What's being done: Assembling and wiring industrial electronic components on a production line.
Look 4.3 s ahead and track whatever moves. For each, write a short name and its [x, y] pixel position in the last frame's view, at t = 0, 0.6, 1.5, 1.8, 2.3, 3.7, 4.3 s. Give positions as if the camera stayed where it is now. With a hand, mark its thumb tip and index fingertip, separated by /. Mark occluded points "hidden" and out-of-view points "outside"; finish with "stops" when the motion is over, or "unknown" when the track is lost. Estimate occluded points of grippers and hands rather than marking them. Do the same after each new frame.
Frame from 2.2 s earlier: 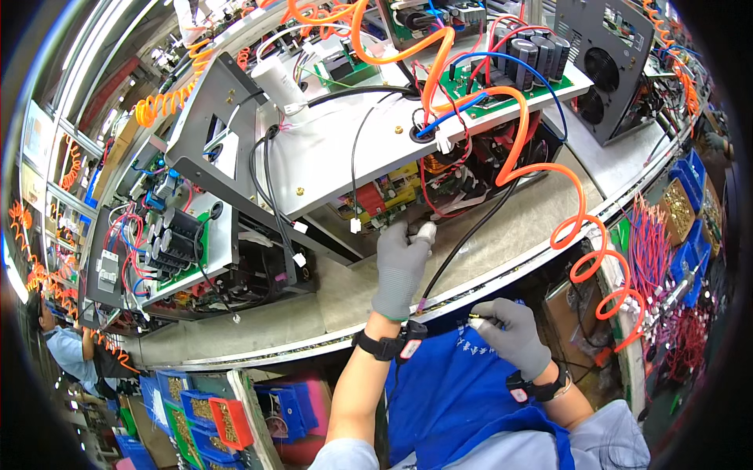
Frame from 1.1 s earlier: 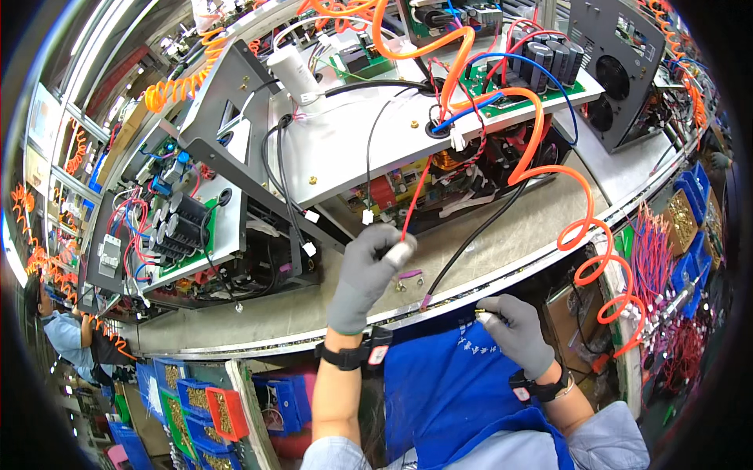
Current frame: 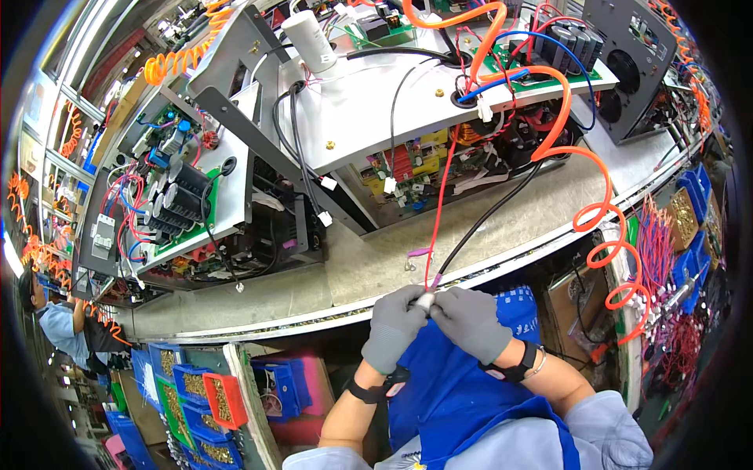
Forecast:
red wire with terminal: [440, 206] [430, 207] [422, 198] [442, 199] [447, 197] [405, 204] [396, 211]
small purple-sleeved lead: [419, 251] [419, 251] [416, 290] [406, 287] [415, 274] [400, 290] [397, 290]
left hand: [428, 297]/[430, 297] [411, 297]/[416, 292] [413, 293]/[415, 281] [404, 297]/[401, 295] [390, 290]/[384, 276] [395, 301]/[399, 291] [400, 304]/[406, 293]
right hand: [432, 309]/[440, 305] [422, 307]/[424, 298] [426, 285]/[424, 273] [412, 296]/[407, 291] [417, 279]/[421, 274] [396, 268]/[404, 280] [392, 267]/[396, 282]

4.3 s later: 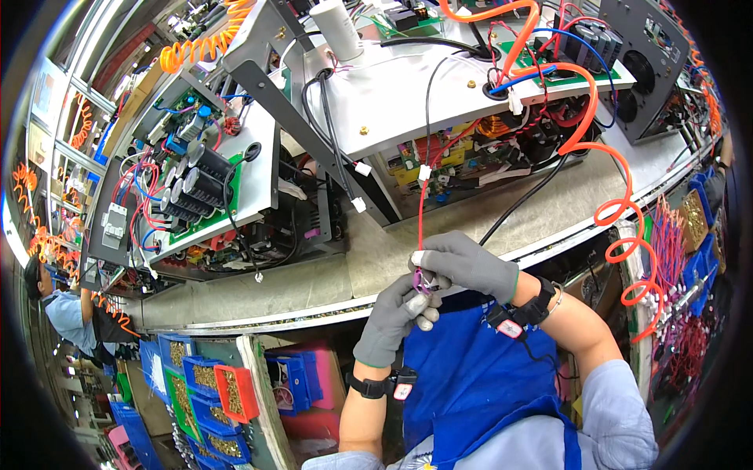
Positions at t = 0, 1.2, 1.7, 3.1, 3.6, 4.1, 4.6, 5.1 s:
red wire with terminal: [422, 202] [394, 189] [393, 172] [416, 172] [410, 168] [406, 173] [398, 177] [388, 177]
thick black cable: [515, 208] [550, 200] [581, 193] [567, 137] hidden hidden hidden hidden
small purple-sleeved lead: [421, 282] [423, 249] [441, 238] [438, 217] [437, 196] [438, 199] [434, 200] [422, 207]
left hand: [424, 296]/[429, 285] [436, 257]/[433, 245] [445, 237]/[451, 232] [421, 221]/[422, 216] [427, 217]/[423, 203] [428, 207]/[419, 192] [433, 200]/[423, 191] [423, 207]/[413, 204]
right hand: [418, 258]/[421, 273] [471, 269]/[466, 259] [479, 262]/[477, 247] [566, 142]/[571, 134] [427, 228]/[432, 222] [444, 204]/[442, 189] [440, 219]/[437, 212] [510, 307]/[507, 286]

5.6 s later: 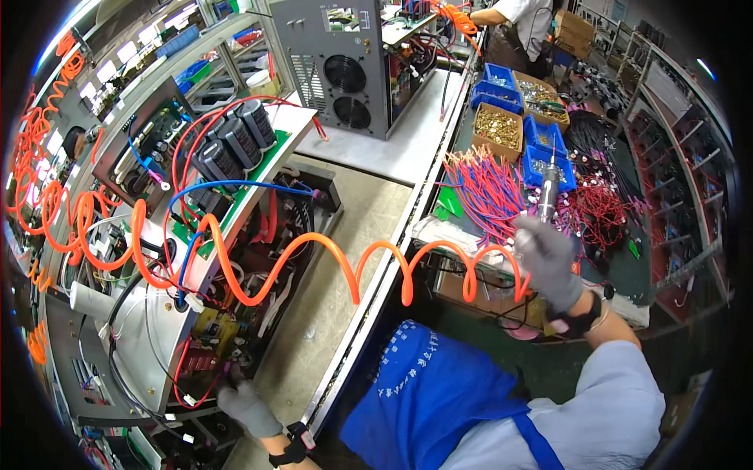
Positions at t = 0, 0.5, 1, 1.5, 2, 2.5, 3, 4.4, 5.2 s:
red wire with terminal: [180, 367] [184, 362] [185, 365] [194, 353] [183, 379] [175, 381] [174, 381] [169, 377] [180, 380]
silver pneumatic screwdriver: [548, 194] [550, 188] [590, 196] [363, 385] [335, 399] [327, 400] [326, 397] [320, 396] [315, 409]
orange coiled air hose: [341, 258] [343, 247] [315, 310] [245, 373] [215, 418] [209, 423] [206, 423] [197, 421] [196, 424]
left hand: [235, 368]/[229, 367] [237, 364]/[231, 367] [247, 375]/[248, 382] [245, 370]/[242, 369] [240, 377]/[237, 375] [233, 375]/[237, 375] [233, 374]/[236, 374] [234, 369]/[231, 367] [237, 370]/[238, 385]
right hand: [522, 239]/[518, 223] [540, 194]/[549, 195] [602, 179]/[586, 173] [366, 395]/[333, 375] [348, 425]/[314, 379] [342, 426]/[308, 379] [339, 423]/[308, 379] [340, 416]/[302, 383] [327, 431]/[298, 388]

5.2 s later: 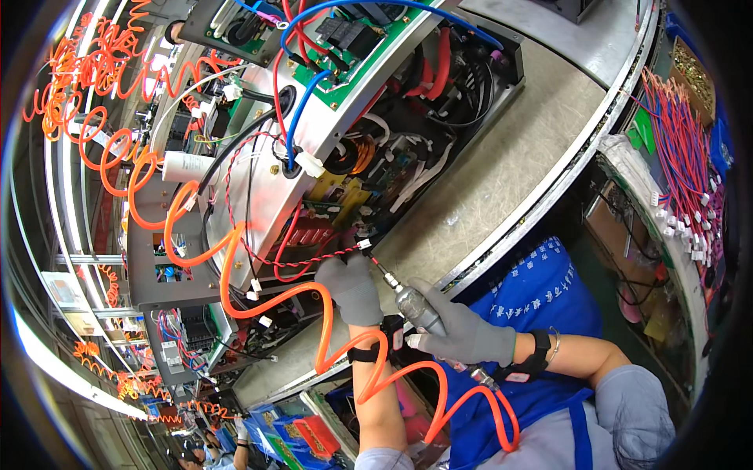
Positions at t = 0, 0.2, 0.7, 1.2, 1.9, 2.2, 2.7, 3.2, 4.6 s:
red wire with terminal: [282, 247] [281, 248] [271, 265] [276, 245] [275, 243] [278, 239] [271, 250] stops
silver pneumatic screwdriver: [420, 311] [419, 312] [425, 304] [429, 297] [425, 306] [422, 307] [422, 304] [489, 318] [483, 346]
orange coiled air hose: [286, 294] [285, 296] [310, 278] [322, 267] [298, 285] [295, 289] [296, 283] [367, 258] [380, 268]
left hand: [351, 244]/[348, 260] [353, 238]/[350, 255] [372, 253]/[373, 258] [394, 246]/[393, 249] [361, 230]/[356, 243] [366, 231]/[362, 251] [366, 228]/[357, 240] [406, 277]/[400, 270] [396, 277]/[398, 268]
right hand: [420, 344]/[413, 282] [417, 347]/[410, 285] [421, 330]/[419, 273] [433, 325]/[422, 273] [421, 338]/[418, 280] [418, 336]/[415, 277] [417, 332]/[415, 271] [495, 352]/[480, 295] [475, 370]/[471, 328]

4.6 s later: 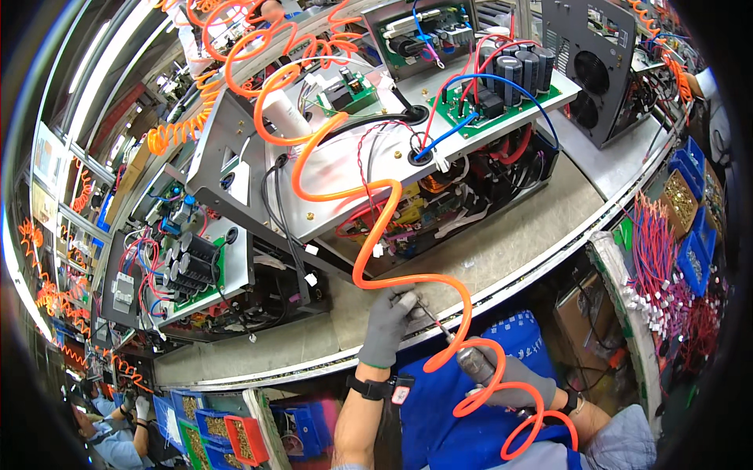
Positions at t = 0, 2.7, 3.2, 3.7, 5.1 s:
red wire with terminal: [351, 219] [351, 219] [351, 219] [351, 219] [374, 203]
silver pneumatic screwdriver: [478, 367] [469, 314] [475, 321] [481, 318] [456, 312]
orange coiled air hose: [406, 280] [371, 251] [379, 244] [386, 236] [348, 251]
left hand: [411, 295]/[414, 289] [422, 234]/[426, 243] [434, 231]/[441, 250] [437, 232]/[445, 251] [405, 248]/[399, 239]
right hand: [469, 386]/[468, 352] [471, 328]/[459, 291] [475, 321]/[460, 290] [484, 310]/[462, 290] [448, 328]/[454, 286]

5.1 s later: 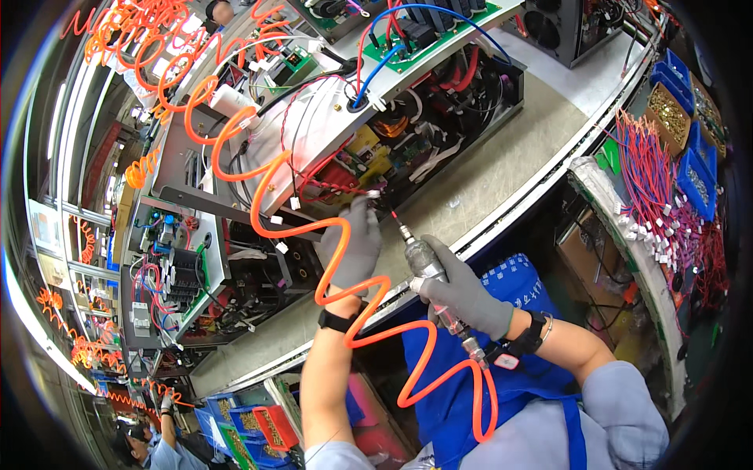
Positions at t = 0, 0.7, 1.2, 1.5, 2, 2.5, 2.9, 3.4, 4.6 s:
red wire with terminal: [308, 179] [316, 172] [299, 185] [300, 189] [298, 189] [304, 194] [301, 194] [304, 191] [307, 190]
silver pneumatic screwdriver: [427, 268] [421, 270] [407, 283] [403, 284] [403, 282] [414, 276] [417, 274] stops
orange coiled air hose: [306, 228] [287, 234] [279, 247] [281, 246] [284, 244] [308, 238] [320, 236] [318, 234] [311, 241]
left hand: [369, 212]/[362, 204] [375, 201]/[362, 220] [361, 211]/[348, 231] [363, 209]/[353, 228] [363, 209]/[353, 227] [387, 229]/[370, 245] [399, 280]/[393, 291] [393, 242]/[383, 256] [388, 225]/[378, 238]
right hand: [417, 286]/[424, 241] [413, 285]/[414, 249] [397, 300]/[407, 255] [394, 302]/[403, 256] [391, 301]/[405, 251] [408, 299]/[413, 252] [411, 296]/[416, 250] [412, 304]/[419, 251] [416, 300]/[420, 246]

